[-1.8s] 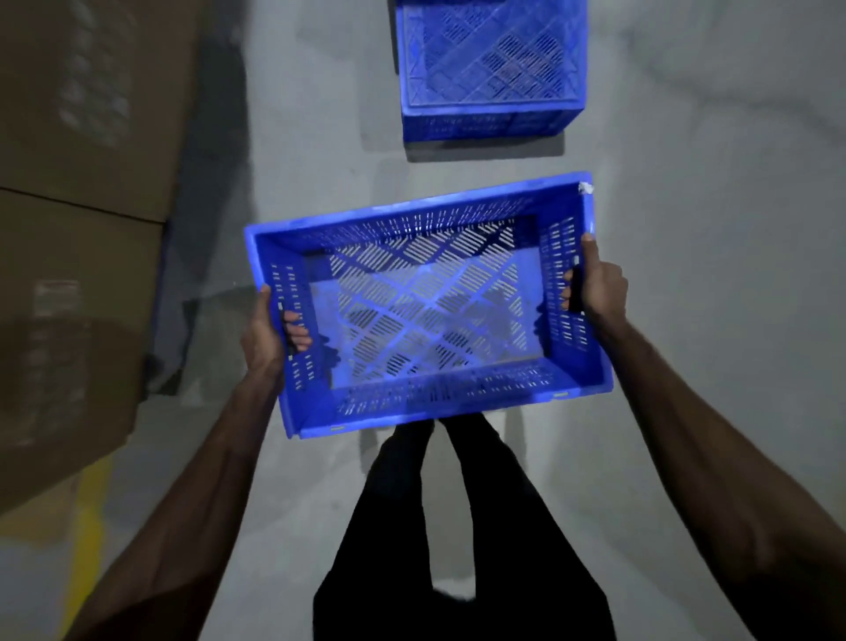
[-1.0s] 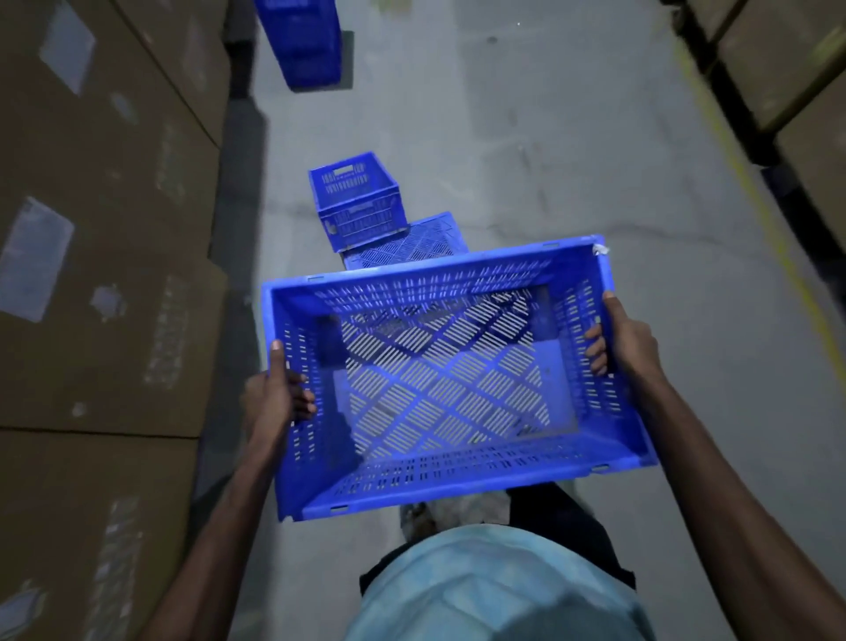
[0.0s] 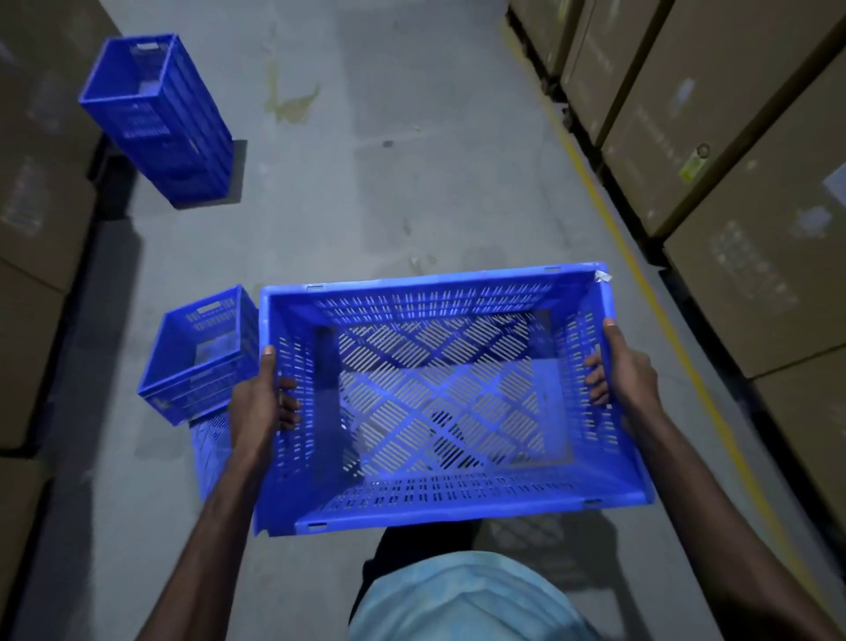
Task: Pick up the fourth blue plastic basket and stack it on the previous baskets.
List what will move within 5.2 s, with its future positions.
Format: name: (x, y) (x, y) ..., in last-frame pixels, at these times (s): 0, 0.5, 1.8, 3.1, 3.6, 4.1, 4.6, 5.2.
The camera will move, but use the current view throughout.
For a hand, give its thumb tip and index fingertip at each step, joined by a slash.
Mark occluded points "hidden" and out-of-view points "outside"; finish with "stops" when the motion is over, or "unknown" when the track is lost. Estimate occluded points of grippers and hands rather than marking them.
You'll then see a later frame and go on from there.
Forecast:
blue plastic basket with white-marked corner: (447, 399) (466, 201) outside outside outside (93, 30) (88, 21) (87, 12)
left hand: (267, 347)/(294, 386) (330, 157)/(350, 194) outside outside outside/(64, 10) (40, 43)/(69, 66) (36, 29)/(48, 45) outside
right hand: (608, 320)/(586, 365) (591, 126)/(576, 170) outside outside outside outside outside outside

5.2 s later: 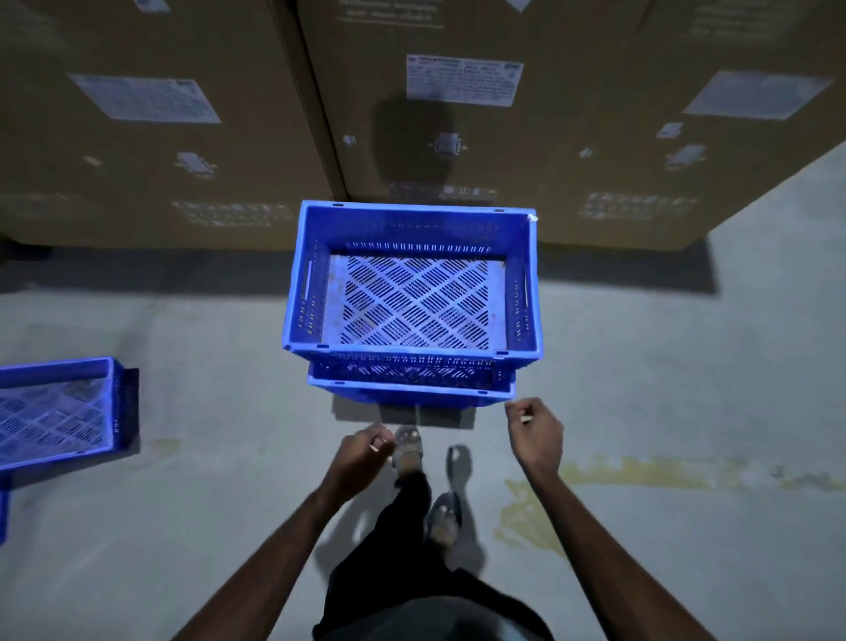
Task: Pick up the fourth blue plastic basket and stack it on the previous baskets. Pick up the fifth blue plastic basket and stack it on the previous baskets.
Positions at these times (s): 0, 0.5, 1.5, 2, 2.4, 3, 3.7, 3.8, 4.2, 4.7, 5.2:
blue plastic basket with white-marked corner: (415, 288) (415, 288) (418, 288) (418, 307) (420, 303) (422, 296) (418, 294) (415, 309) stops
left hand: (392, 437)/(392, 451) (384, 469)/(385, 473) (393, 355)/(370, 346) (390, 379)/(367, 370) (388, 378)/(365, 371) (382, 370)/(361, 362) (380, 391)/(370, 371) (373, 426)/(365, 403) (358, 592)/(352, 588) outside outside
right hand: (512, 407)/(515, 417) (475, 447)/(480, 455) (414, 362)/(446, 359) (414, 386)/(447, 383) (412, 384)/(447, 384) (405, 379)/(440, 383) (416, 390)/(434, 378) (422, 404)/(435, 383) (397, 567)/(402, 547) (216, 635)/(235, 607) outside

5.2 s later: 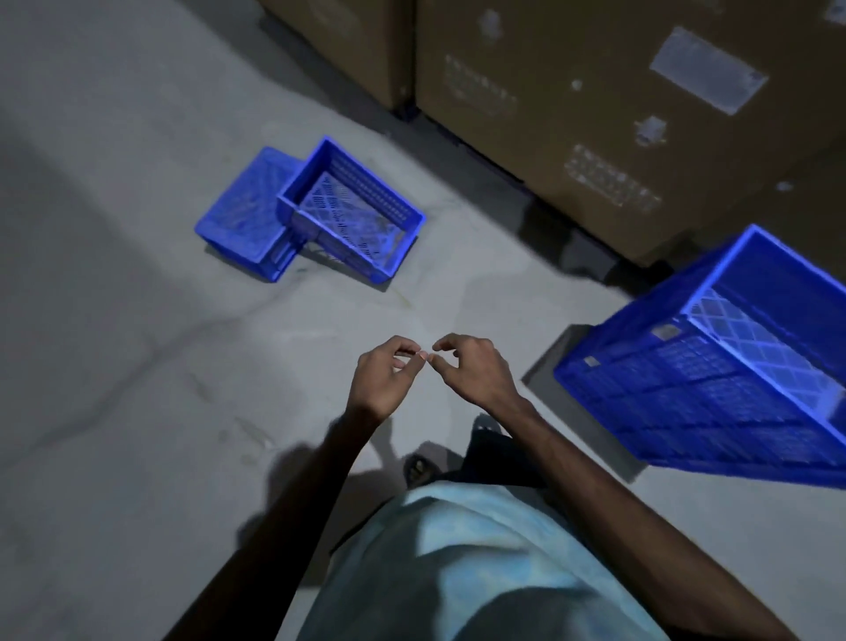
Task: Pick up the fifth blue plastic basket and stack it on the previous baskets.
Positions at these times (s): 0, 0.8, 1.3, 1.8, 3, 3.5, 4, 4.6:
blue plastic basket with stained base: (352, 211) (352, 211) (352, 211) (352, 211) (352, 211) (352, 211) (354, 216) (308, 187)
left hand: (424, 354)/(421, 356) (71, 256)/(76, 262) outside outside outside (279, 100)/(279, 101) (333, 149)/(342, 149) (277, 115)/(289, 117)
right hand: (429, 355)/(434, 348) (112, 246)/(120, 247) (14, 154)/(34, 160) outside (166, 5)/(164, 6) (265, 148)/(267, 160) (304, 211)/(309, 230) (235, 176)/(245, 180)

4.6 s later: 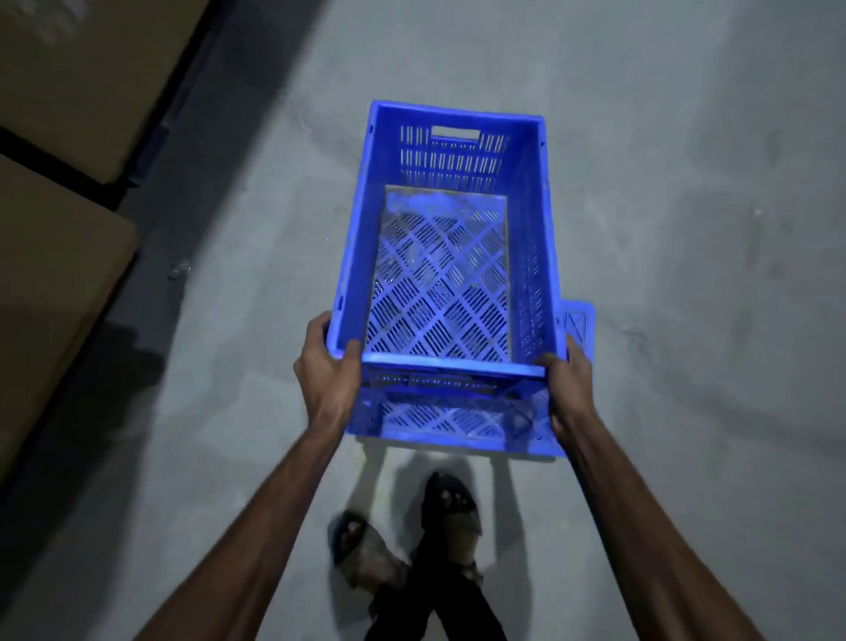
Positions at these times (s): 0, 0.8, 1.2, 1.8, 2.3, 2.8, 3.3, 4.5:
blue plastic basket with stained base: (444, 264) (454, 297) (449, 302) (444, 339) (453, 363) (456, 360) (446, 464) (431, 559)
left hand: (351, 346)/(339, 318) (369, 351)/(342, 317) (396, 239)/(366, 196) (367, 368)/(339, 337) (361, 415)/(317, 431) (340, 287)/(326, 318) (266, 441)/(279, 457) (296, 576)/(302, 575)
right hand: (539, 366)/(536, 343) (556, 420)/(571, 401) unknown

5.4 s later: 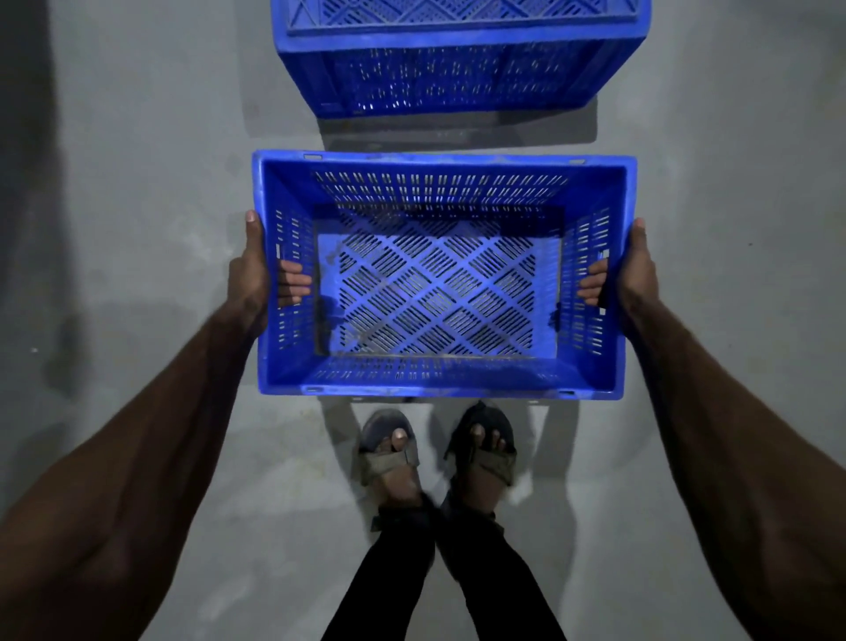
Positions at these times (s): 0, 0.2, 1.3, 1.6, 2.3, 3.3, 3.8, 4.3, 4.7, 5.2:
blue plastic basket with stained base: (442, 278) (436, 301) hidden hidden hidden hidden hidden hidden hidden hidden
left hand: (255, 215)/(304, 273) (199, 231)/(265, 301) unknown
right hand: (639, 222)/(591, 275) (661, 221)/(608, 284) unknown

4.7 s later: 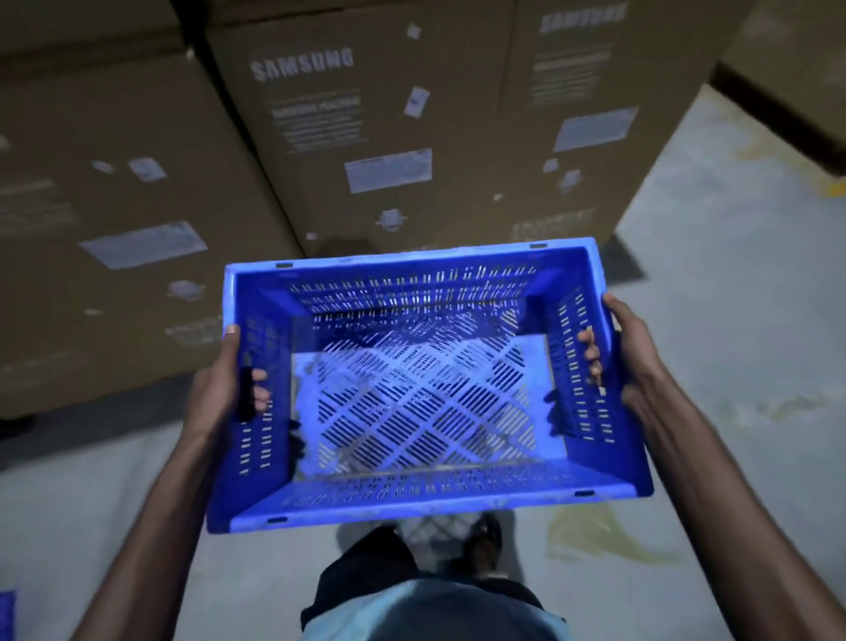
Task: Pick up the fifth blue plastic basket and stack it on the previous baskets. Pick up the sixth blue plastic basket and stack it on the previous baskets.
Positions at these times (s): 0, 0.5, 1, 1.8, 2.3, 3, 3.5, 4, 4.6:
blue plastic basket with stained base: (423, 387) (373, 309) (384, 305) (381, 294) (380, 294) (380, 294) (380, 294) (388, 299) (398, 301)
left hand: (236, 322)/(259, 366) (220, 272)/(242, 310) (251, 268)/(268, 303) (227, 272)/(230, 306) (393, 334)/(391, 343) (438, 458)/(430, 454) (356, 363)/(339, 352) (366, 365)/(348, 375) (372, 367)/(354, 379)
right hand: (602, 296)/(583, 340) (488, 221)/(479, 257) (485, 227)/(479, 263) (483, 220)/(497, 246) (432, 326)/(439, 326) (479, 429)/(486, 435) (414, 340)/(424, 331) (434, 352)/(450, 346) (442, 351)/(461, 347)

